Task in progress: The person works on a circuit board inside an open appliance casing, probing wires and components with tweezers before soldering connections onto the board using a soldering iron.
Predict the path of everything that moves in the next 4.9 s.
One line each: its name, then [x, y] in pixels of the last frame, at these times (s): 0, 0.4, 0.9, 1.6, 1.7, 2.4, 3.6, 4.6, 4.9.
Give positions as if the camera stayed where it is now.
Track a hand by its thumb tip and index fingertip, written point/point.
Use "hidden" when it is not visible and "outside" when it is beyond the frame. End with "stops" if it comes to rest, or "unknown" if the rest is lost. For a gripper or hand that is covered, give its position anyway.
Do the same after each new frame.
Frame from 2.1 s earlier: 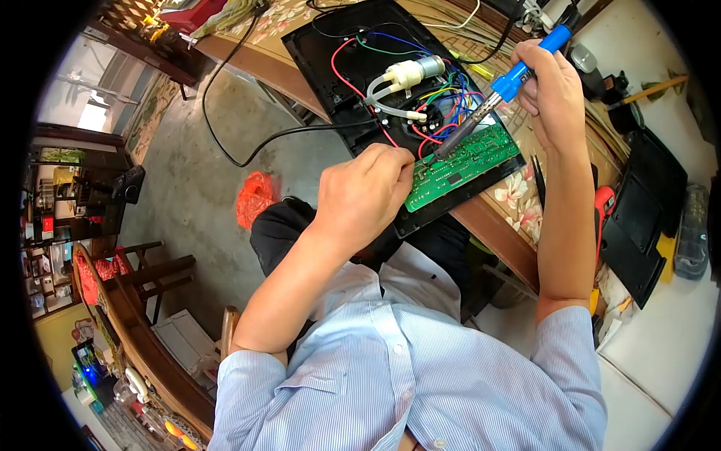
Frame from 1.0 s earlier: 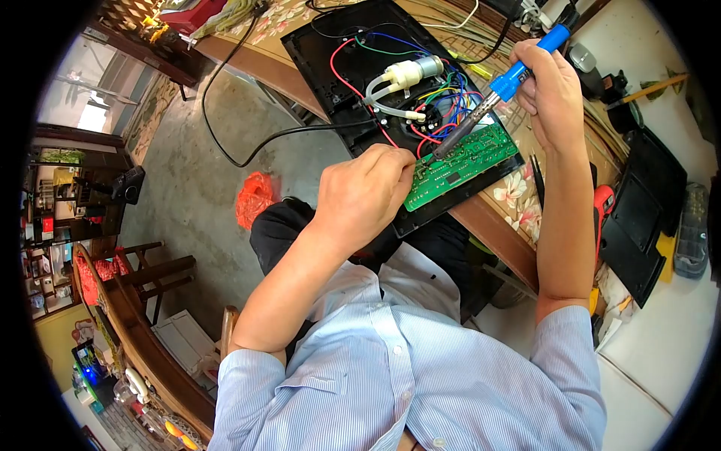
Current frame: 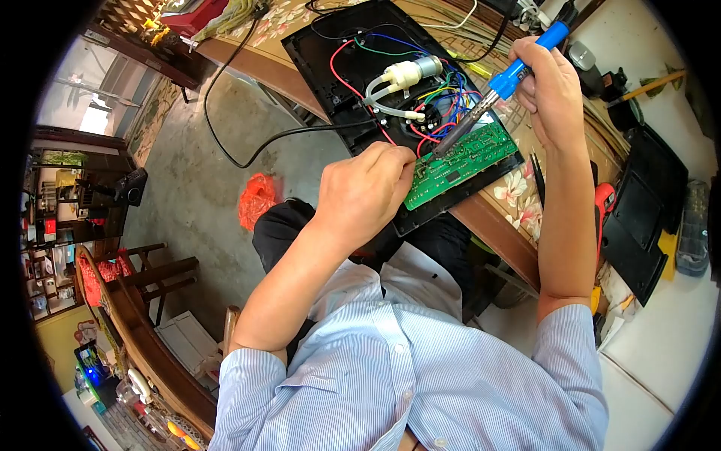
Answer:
left hand: [403, 168]/[406, 162] [404, 169]/[406, 161] [392, 167]/[393, 160] [328, 193]/[327, 195] [344, 199]/[332, 203] [347, 214]/[347, 215] unknown

